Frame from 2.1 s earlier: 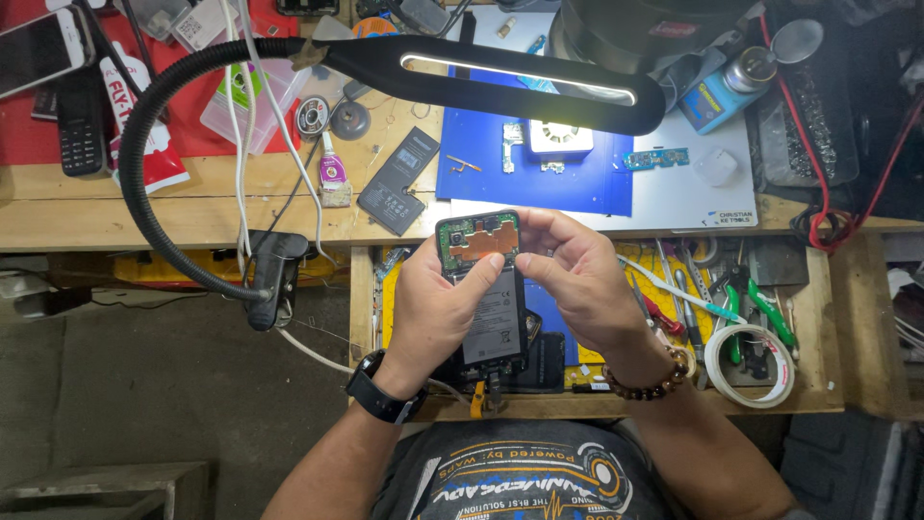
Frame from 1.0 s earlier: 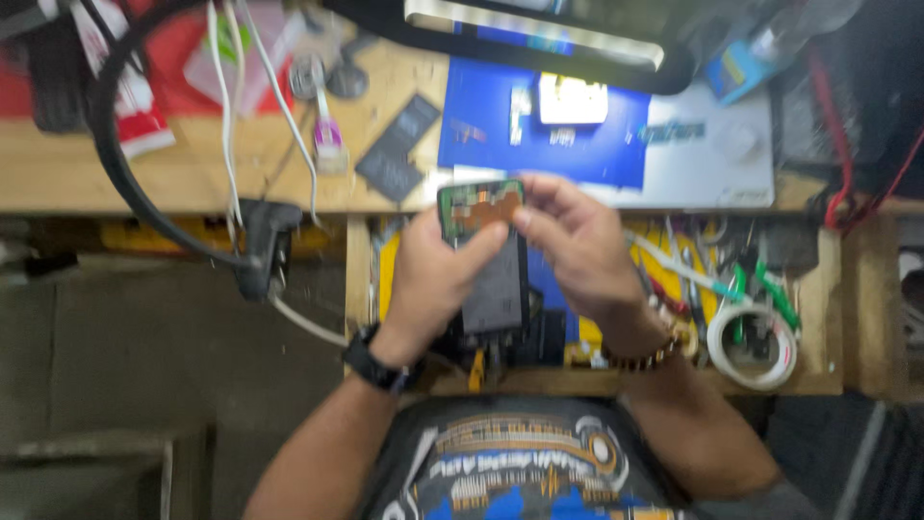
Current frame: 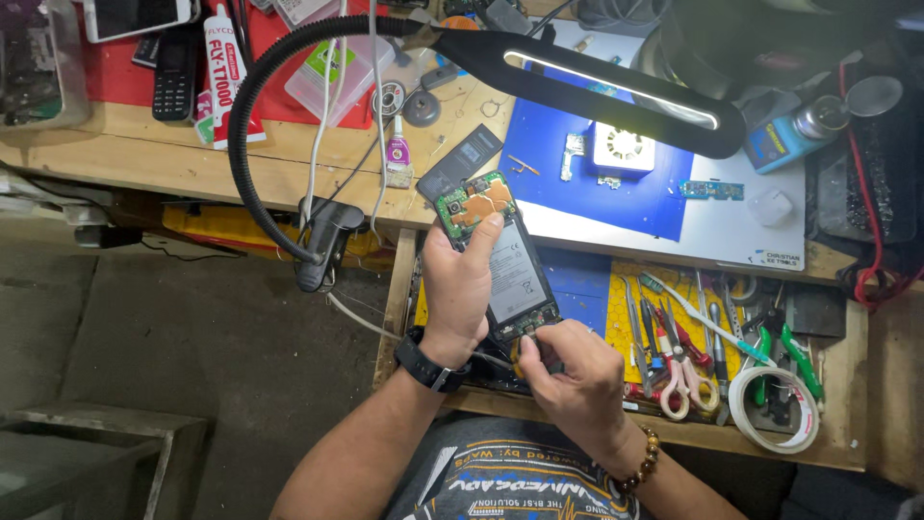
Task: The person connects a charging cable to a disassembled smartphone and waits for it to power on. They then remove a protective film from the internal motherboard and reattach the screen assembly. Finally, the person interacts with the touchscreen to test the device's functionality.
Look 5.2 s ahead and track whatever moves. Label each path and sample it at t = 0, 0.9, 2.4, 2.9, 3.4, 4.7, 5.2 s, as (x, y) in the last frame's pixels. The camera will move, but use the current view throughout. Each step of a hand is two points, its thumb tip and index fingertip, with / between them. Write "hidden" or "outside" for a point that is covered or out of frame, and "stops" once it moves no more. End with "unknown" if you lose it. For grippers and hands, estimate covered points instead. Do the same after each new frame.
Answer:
black smartphone with open back: (498, 256) (522, 279) (536, 296) (537, 299) (524, 281) (515, 236) (516, 233)
charging cable with yellow tie: (515, 364) (513, 385) (513, 385) (513, 385) (513, 385) (513, 385) (520, 381)
left hand: (493, 218)/(490, 203) (531, 253)/(526, 224) unknown
right hand: (525, 341)/(537, 344) (559, 290)/(571, 250) (570, 266)/(572, 244) (570, 267)/(572, 241) (519, 365)/(564, 284) (618, 345)/(615, 329) (566, 421)/(551, 418)

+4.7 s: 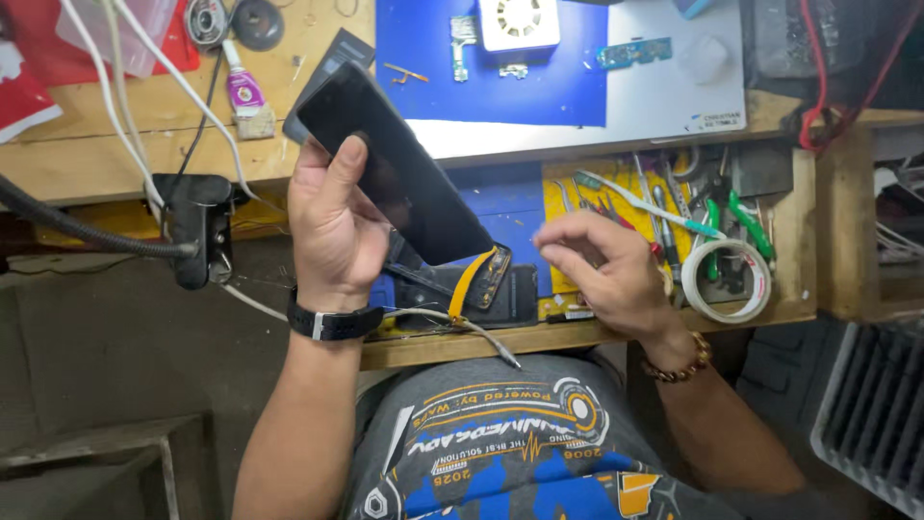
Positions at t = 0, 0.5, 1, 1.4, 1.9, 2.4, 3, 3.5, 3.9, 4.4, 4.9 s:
black smartphone with open back: (397, 166) (397, 163) (383, 157) (385, 157) (395, 161) (419, 189) (427, 193) stops
charging cable with yellow tie: (458, 318) (457, 321) (452, 317) (455, 314) (456, 310) (437, 334) stops
left hand: (356, 144)/(343, 111) (356, 135)/(350, 105) (338, 127)/(332, 98) (345, 125)/(337, 101) (370, 131)/(359, 114) (391, 146)/(384, 128) (399, 153)/(392, 130) stops
right hand: (548, 258)/(542, 242) (508, 353)/(491, 355) (470, 277)/(456, 264) (462, 278)/(459, 267) (463, 279)/(460, 270) (475, 242)/(459, 211) (460, 222)/(448, 206) stops

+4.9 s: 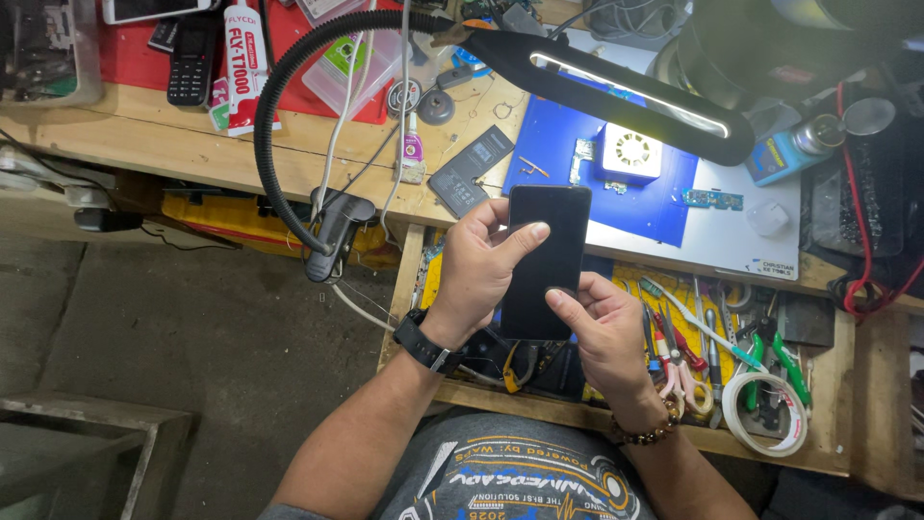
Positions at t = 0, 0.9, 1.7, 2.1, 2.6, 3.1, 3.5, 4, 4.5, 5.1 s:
left hand: (540, 227)/(539, 209) (540, 230)/(539, 214) (540, 235)/(535, 218) (541, 235)/(538, 215) (540, 238)/(537, 220) (545, 243)/(542, 226) (548, 245)/(547, 225) (528, 235)/(540, 218) (538, 230)/(555, 216) (536, 235)/(552, 216)
right hand: (555, 295)/(549, 281) (557, 299)/(551, 285) (554, 302)/(551, 286) (553, 302)/(549, 288) (552, 306)/(546, 292) (552, 308)/(549, 292) (552, 314)/(551, 297) (552, 324)/(550, 296) (593, 288)/(577, 282) (579, 293)/(569, 289)

